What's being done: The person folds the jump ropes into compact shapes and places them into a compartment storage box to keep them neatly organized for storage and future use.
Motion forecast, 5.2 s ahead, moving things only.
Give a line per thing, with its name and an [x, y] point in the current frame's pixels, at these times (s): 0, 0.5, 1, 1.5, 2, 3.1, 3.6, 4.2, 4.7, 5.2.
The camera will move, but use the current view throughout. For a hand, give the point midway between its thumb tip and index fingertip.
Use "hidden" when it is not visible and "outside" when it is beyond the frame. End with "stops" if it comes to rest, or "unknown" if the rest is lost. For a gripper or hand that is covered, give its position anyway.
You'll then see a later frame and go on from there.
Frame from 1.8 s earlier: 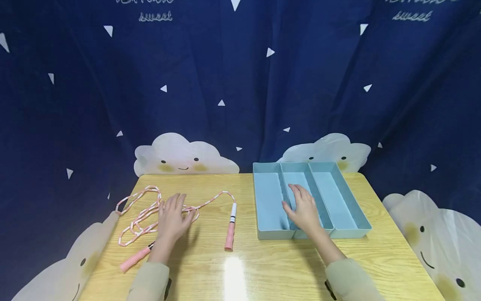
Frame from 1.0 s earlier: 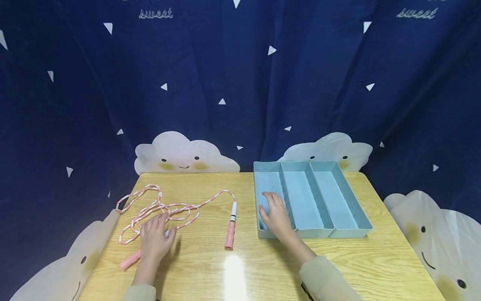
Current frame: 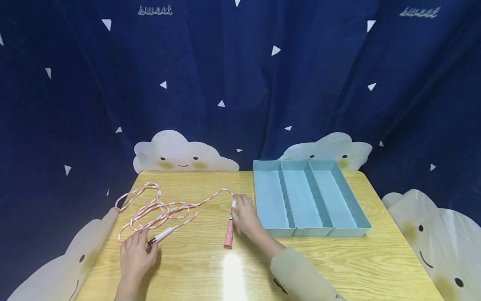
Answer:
left hand: [155, 235] [154, 239] [153, 242] [151, 245] [150, 246] [151, 246] [152, 247] [152, 248] [154, 244] [161, 237]

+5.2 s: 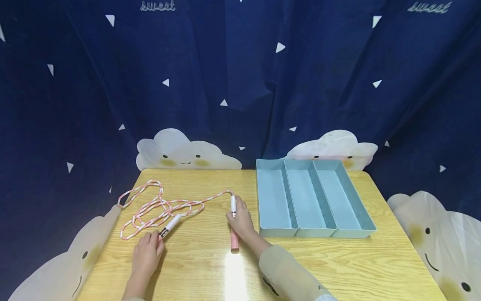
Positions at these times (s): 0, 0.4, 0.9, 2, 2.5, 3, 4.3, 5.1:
left hand: [163, 236] [169, 231] [177, 227] [192, 224] [198, 224] [202, 224] [216, 234] [220, 238]
right hand: [235, 204] [232, 204] [229, 203] [220, 202] [219, 203] [217, 204] [215, 203] [216, 199]

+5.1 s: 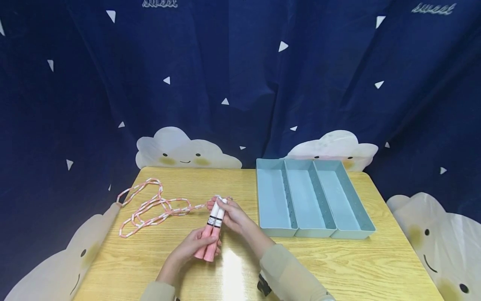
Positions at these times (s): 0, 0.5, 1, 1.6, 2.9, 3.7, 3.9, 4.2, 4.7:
pink and white jump rope: [181, 211] [181, 212] [181, 213] [182, 213] [184, 216] [188, 219] [190, 222] [194, 222] [200, 221]
right hand: [216, 199] [216, 198] [217, 198] [219, 202] [218, 200] [225, 197] [228, 196] [228, 197] [229, 202]

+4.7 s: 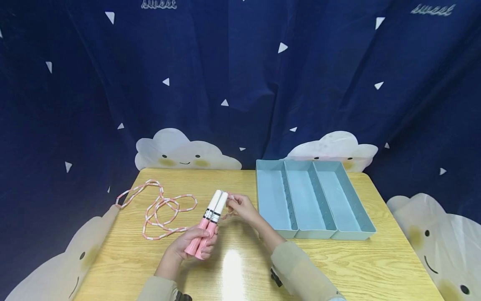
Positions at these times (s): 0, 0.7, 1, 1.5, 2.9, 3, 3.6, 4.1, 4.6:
pink and white jump rope: [200, 223] [203, 219] [203, 219] [202, 216] [199, 211] [199, 211] [198, 209] [191, 203] [192, 202]
left hand: [214, 235] [214, 230] [214, 229] [214, 226] [210, 220] [209, 220] [207, 217] [200, 211] [202, 208]
right hand: [229, 204] [230, 208] [231, 209] [231, 210] [234, 211] [233, 210] [233, 214] [236, 219] [235, 219]

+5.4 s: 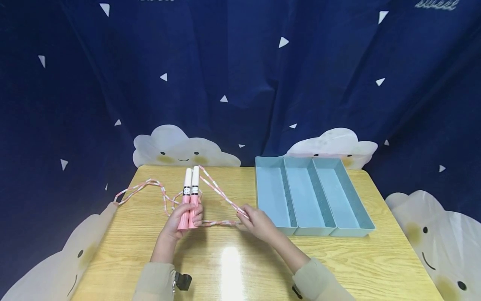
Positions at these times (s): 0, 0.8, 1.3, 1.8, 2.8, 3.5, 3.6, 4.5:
pink and white jump rope: [190, 200] [199, 203] [204, 207] [210, 212] [214, 216] [212, 216] [212, 216] [222, 224]
left hand: [199, 205] [208, 211] [213, 217] [221, 223] [225, 225] [216, 227] [216, 228] [221, 237]
right hand: [240, 215] [242, 214] [241, 209] [234, 211] [233, 214] [233, 210] stops

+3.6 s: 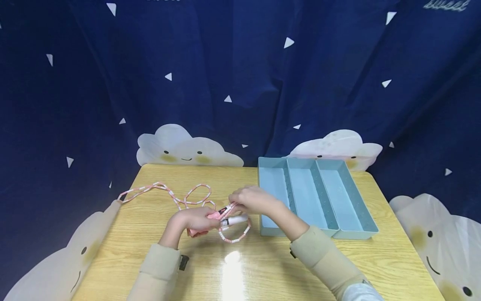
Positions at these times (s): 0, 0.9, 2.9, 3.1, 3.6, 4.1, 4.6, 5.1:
pink and white jump rope: [215, 216] [224, 224] [222, 204] [220, 202] [215, 196] [214, 195] [213, 194] [210, 192]
left hand: [219, 228] [223, 238] [227, 215] [225, 212] [221, 206] [220, 203] [219, 201] [214, 199]
right hand: [236, 210] [233, 211] [240, 211] [239, 212] [239, 215] [240, 220] [237, 220] [237, 216]

